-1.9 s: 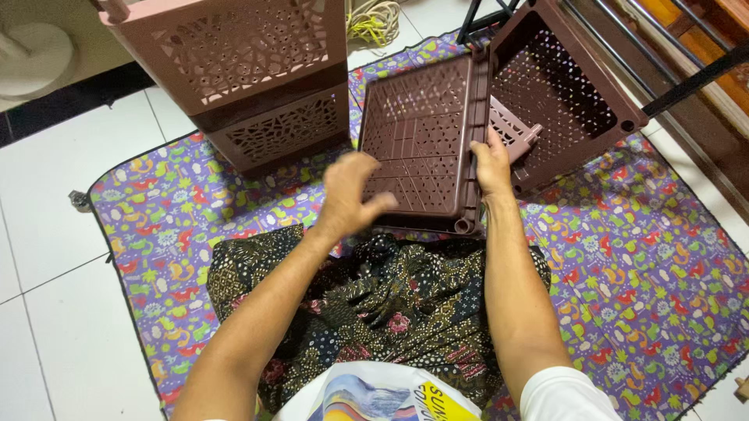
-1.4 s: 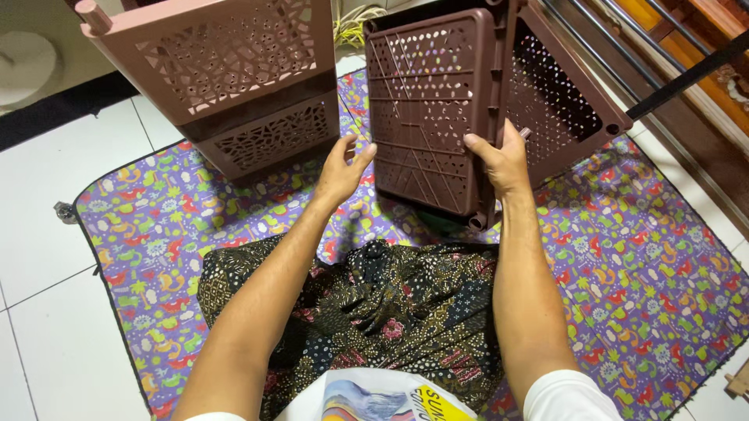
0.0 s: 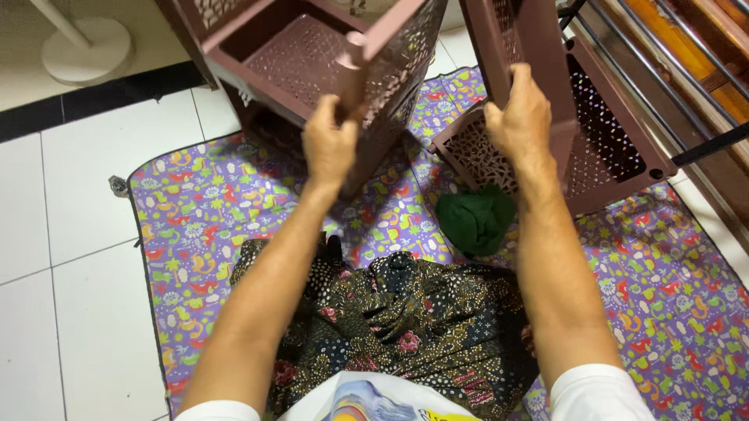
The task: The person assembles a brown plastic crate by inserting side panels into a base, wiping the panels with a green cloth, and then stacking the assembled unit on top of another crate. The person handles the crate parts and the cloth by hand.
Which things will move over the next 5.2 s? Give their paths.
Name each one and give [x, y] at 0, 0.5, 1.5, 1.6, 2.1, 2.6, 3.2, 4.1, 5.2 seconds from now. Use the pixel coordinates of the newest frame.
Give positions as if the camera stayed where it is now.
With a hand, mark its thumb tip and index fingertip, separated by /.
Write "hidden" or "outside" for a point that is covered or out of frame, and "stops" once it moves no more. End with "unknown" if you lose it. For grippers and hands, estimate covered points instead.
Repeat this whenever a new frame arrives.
brown perforated plastic tray: [524, 70] outside outside outside outside outside [452, 10] [552, 5] [548, 69]
brown rack with pink lattice sides: [322, 76] [327, 101] [344, 121] [344, 122] [342, 126] [338, 111] [338, 111] [338, 111] [331, 99]
left hand: [354, 111]/[343, 103] [423, 125]/[421, 114] [183, 8]/[187, 8] [183, 14]/[192, 17] [187, 21]/[197, 20] [263, 28]/[253, 12] [318, 5]/[357, 4] [441, 27]/[437, 30] [294, 117]/[290, 140]
right hand: [488, 102]/[508, 73] [464, 16]/outside [366, 54]/[343, 33] [363, 57]/[343, 37] [369, 51]/[342, 30] [393, 3]/outside [552, 59]/[549, 52] [596, 90]/[579, 79] [524, 136]/[554, 154]

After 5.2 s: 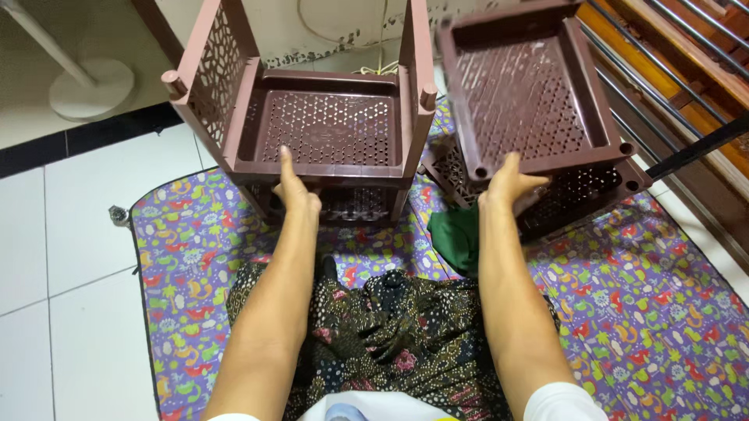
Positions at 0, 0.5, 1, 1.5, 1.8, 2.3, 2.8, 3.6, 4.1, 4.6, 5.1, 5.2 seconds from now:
brown perforated plastic tray: [527, 96] [480, 140] [463, 148] [467, 120] [481, 100] [454, 104] [414, 114] [394, 127] [395, 128] stops
brown rack with pink lattice sides: [322, 131] [289, 116] [249, 127] [259, 138] [259, 135] [267, 143] stops
left hand: [287, 149]/[284, 169] [267, 125]/[224, 128] [282, 145]/[226, 141] [296, 163]/[241, 158] [308, 173]/[262, 170] [379, 160]/[374, 171] [427, 191]/[391, 155] [414, 198]/[371, 169] [415, 197]/[373, 173] [416, 197]/[375, 174] stops
right hand: [508, 159]/[539, 174] [469, 189]/[511, 194] [459, 190]/[503, 191] [470, 176]/[503, 181] [481, 164]/[501, 165] [465, 154]/[443, 148] [428, 174]/[407, 172] [411, 186]/[390, 189] [414, 189]/[390, 190] stops

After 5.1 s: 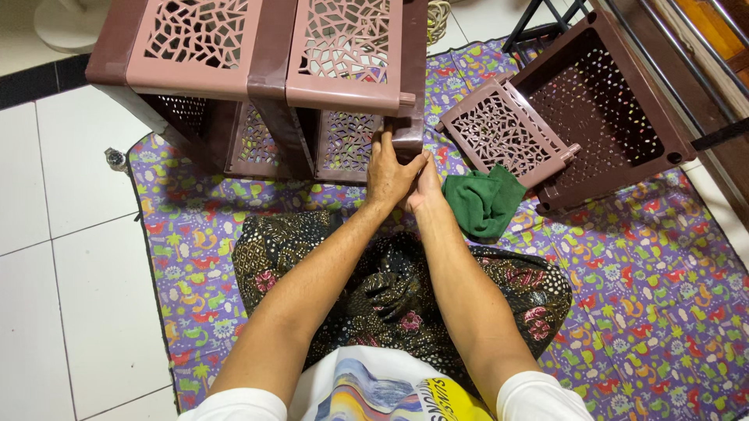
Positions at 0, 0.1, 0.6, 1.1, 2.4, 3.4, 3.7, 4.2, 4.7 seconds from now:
brown perforated plastic tray: [412, 76] [416, 73] [464, 71] [450, 89] [446, 89] [440, 95] [425, 102] [425, 100] [429, 98]
brown rack with pink lattice sides: [267, 88] [267, 88] [267, 88] [267, 88] [301, 80] [251, 94] [251, 94] [254, 86] [270, 87]
left hand: [430, 156]/[388, 127] [430, 158]/[392, 126] [450, 161]/[406, 109] [431, 165]/[390, 128] [336, 118]/[280, 105] [289, 127]/[238, 95] [290, 116]/[239, 109] [331, 124]/[290, 125] [352, 85]/[354, 87]
right hand: [428, 149]/[401, 146] [427, 149]/[401, 146] [435, 151]/[409, 152] [487, 104]/[443, 98] [495, 68]/[474, 58] [475, 79]/[458, 74] [457, 79]/[440, 79] [449, 81]/[435, 80] [444, 86]/[434, 89]

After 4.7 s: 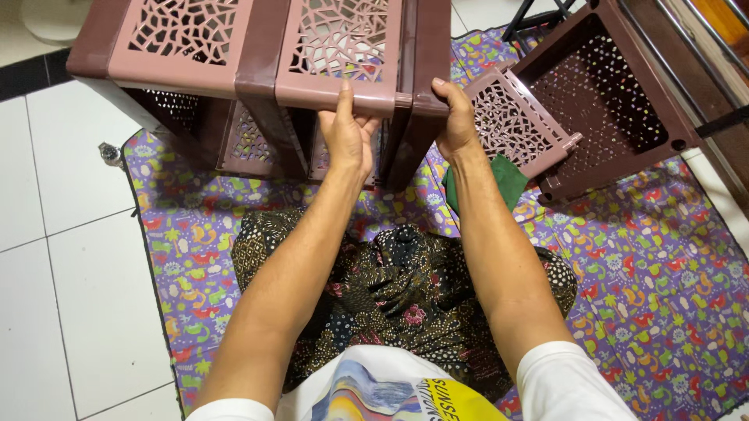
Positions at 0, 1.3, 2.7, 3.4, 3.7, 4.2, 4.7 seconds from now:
left hand: [343, 83]/[346, 84] [348, 84]/[355, 83] [377, 87]/[388, 92] [380, 88]/[389, 90] [383, 87]/[393, 90] stops
right hand: [439, 81]/[428, 85] [443, 68]/[427, 74] [444, 69]/[431, 73] [443, 69]/[429, 70] [444, 70]/[430, 70] stops

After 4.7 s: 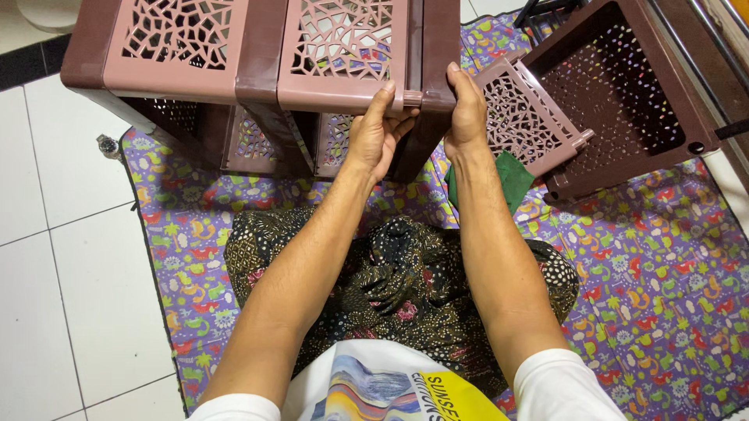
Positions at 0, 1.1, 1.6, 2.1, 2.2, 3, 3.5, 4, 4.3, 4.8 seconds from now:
brown perforated plastic tray: [435, 87] [432, 86] [432, 82] [428, 87] [428, 87] [425, 57] [422, 61] [421, 75] [416, 82] [431, 73]
brown rack with pink lattice sides: [258, 88] [258, 88] [262, 86] [255, 95] [257, 92] [264, 49] [258, 53] [245, 77] [245, 77] [255, 69]
left hand: [388, 89]/[401, 92] [388, 87]/[402, 94] [387, 85]/[400, 92] [403, 106]/[388, 143] [405, 70]/[387, 107] outside outside [368, 71]/[360, 48] [295, 129]/[225, 117] [300, 107]/[243, 88]
right hand: [456, 66]/[439, 65] [451, 69]/[435, 65] [444, 58]/[432, 55] [459, 44]/[444, 40] [458, 36]/[448, 39] outside outside [426, 129]/[415, 123] [409, 178]/[404, 163] [404, 165]/[408, 144]

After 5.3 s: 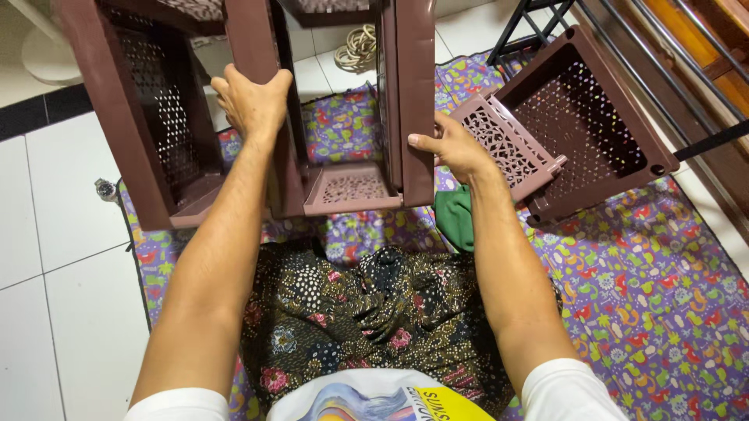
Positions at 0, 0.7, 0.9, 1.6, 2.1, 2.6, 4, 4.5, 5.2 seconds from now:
brown perforated plastic tray: [410, 99] [417, 122] [418, 124] [421, 134] [414, 139] [421, 142] [423, 142] [420, 145] [423, 114]
brown rack with pink lattice sides: [263, 105] [267, 123] [267, 128] [277, 135] [269, 140] [276, 138] [274, 142] [274, 143] [284, 117]
left hand: [284, 76]/[231, 69] [300, 106]/[235, 88] [320, 77]/[248, 22] [280, 54]/[265, 27] [282, 58]/[258, 14] [308, 60]/[228, 42] [294, 70]/[256, 57] [297, 72]/[251, 57] [308, 132]/[263, 94]
right hand: [412, 141]/[413, 118] [434, 3]/outside [426, 8]/[426, 4] outside outside [354, 46]/[356, 28] [542, 8]/outside [466, 16]/[440, 17] [417, 110]/[419, 105]

